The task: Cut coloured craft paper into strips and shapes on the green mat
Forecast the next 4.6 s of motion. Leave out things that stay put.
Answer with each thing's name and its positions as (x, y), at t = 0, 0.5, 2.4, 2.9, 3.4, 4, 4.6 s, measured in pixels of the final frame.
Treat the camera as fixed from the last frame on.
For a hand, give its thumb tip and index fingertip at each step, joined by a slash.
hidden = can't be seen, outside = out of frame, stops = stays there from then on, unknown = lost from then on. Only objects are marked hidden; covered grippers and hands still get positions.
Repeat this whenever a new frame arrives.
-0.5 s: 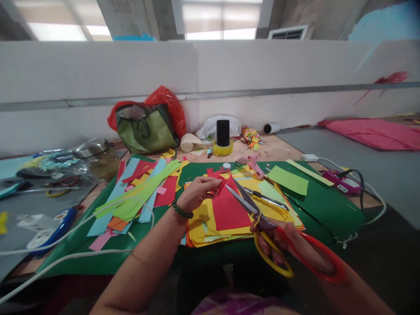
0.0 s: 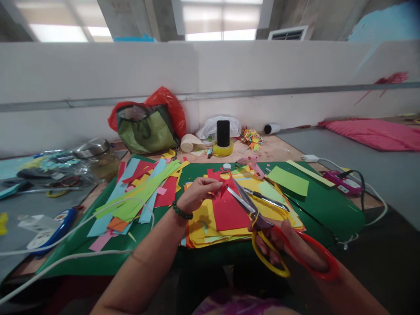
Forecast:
large scissors with red and yellow handles: (260, 221) (256, 223) hidden hidden hidden (326, 192) (321, 192)
small spiky red paper cutout: (224, 186) (229, 190) (195, 168) stops
light green rectangular paper sheet: (288, 180) (288, 180) (288, 180) (288, 180) (288, 180) (288, 180) (281, 174)
left hand: (226, 184)/(221, 193) (232, 194)/(226, 202) (192, 156)/(188, 154) (209, 189)/(211, 186) (229, 237)/(237, 223) (225, 242)/(231, 231) (234, 240)/(225, 233)

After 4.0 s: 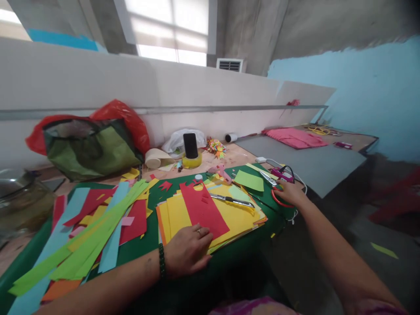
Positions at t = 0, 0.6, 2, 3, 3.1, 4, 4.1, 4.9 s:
light green rectangular paper sheet: (249, 180) (244, 177) (201, 208) (210, 214) (212, 212) (208, 209) stops
left hand: (210, 256)/(213, 243) (217, 251)/(207, 246) (189, 227)/(187, 230) (197, 217)/(202, 222) (196, 215)/(199, 221) (202, 225)/(197, 230) (203, 228)/(197, 232) (204, 233)/(203, 236)
right hand: (275, 189)/(275, 182) (254, 187)/(250, 183) (215, 217)/(214, 222) (227, 218)/(211, 213) (233, 212)/(216, 211) (225, 217)/(225, 223) (225, 219)/(225, 224) (220, 227)/(220, 231)

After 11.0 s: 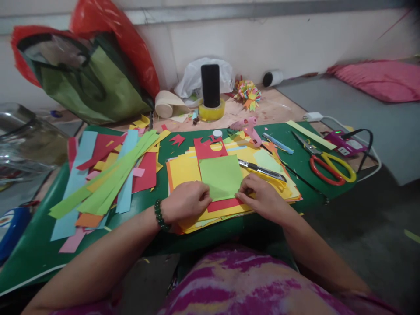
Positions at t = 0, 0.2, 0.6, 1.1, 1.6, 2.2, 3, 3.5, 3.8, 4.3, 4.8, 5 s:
left hand: (207, 197)/(203, 204) (207, 197)/(203, 204) (207, 197)/(202, 204) (207, 199)/(202, 205) (207, 199)/(202, 205) (207, 199)/(202, 205) (208, 198)/(202, 205) (208, 198)/(202, 204) (206, 197)/(202, 203) (205, 198)/(202, 203) (212, 198)/(227, 197) (213, 202)/(227, 198)
right hand: (237, 193)/(241, 197) (237, 193)/(242, 197) (237, 193)/(242, 197) (237, 193)/(242, 197) (239, 192)/(243, 198) (241, 192)/(244, 197) (240, 190)/(246, 197) (241, 190)/(246, 197) (240, 190)/(246, 197) (241, 191)/(246, 196) (248, 190)/(237, 185) (241, 199)/(231, 200)

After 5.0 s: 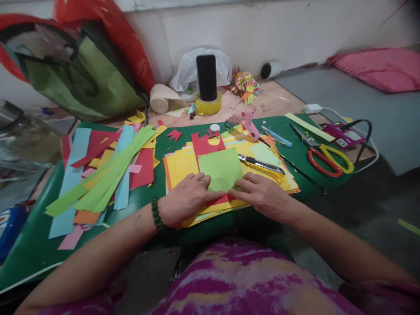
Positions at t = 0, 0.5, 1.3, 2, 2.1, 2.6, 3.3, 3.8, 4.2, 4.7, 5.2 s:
light green rectangular paper sheet: (220, 170) (219, 171) (223, 173) (223, 173) (223, 173) (222, 169) (226, 172) (227, 171) (227, 172) (228, 173) (226, 176)
yellow and black utility knife: (263, 164) (263, 164) (263, 164) (263, 164) (263, 164) (278, 160) (285, 205) (283, 207) (288, 211) (298, 207) (279, 204)
left hand: (211, 196)/(225, 192) (211, 198)/(223, 193) (197, 206)/(210, 201) (200, 206)/(206, 204) (200, 205)/(207, 204) (232, 194)/(231, 192) (233, 192)/(231, 196) (244, 236)/(249, 193) (243, 241)/(249, 193) (241, 237)/(248, 189) (220, 238)/(231, 196)
right hand: (239, 193)/(229, 194) (238, 196)/(231, 196) (255, 191)/(244, 195) (261, 194)/(246, 194) (265, 189)/(249, 189) (287, 171)/(283, 169) (301, 217)/(290, 204) (297, 218)/(287, 203) (304, 223)/(291, 208) (313, 223)/(302, 207) (291, 215)/(281, 201)

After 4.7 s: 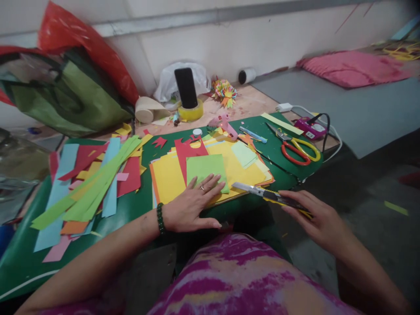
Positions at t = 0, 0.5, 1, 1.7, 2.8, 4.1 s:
yellow and black utility knife: (272, 196) (256, 195) (252, 199) (251, 205) (250, 203) (238, 206)
left hand: (221, 229)/(227, 185) (204, 233)/(214, 193) (210, 237)/(218, 193) (211, 236)/(218, 192) (208, 238)/(214, 192) (199, 241)/(208, 191)
right hand: (284, 208)/(275, 195) (265, 204)/(257, 193) (263, 207)/(255, 196) (262, 212)/(252, 201) (259, 209)/(250, 200) (248, 212)/(239, 203)

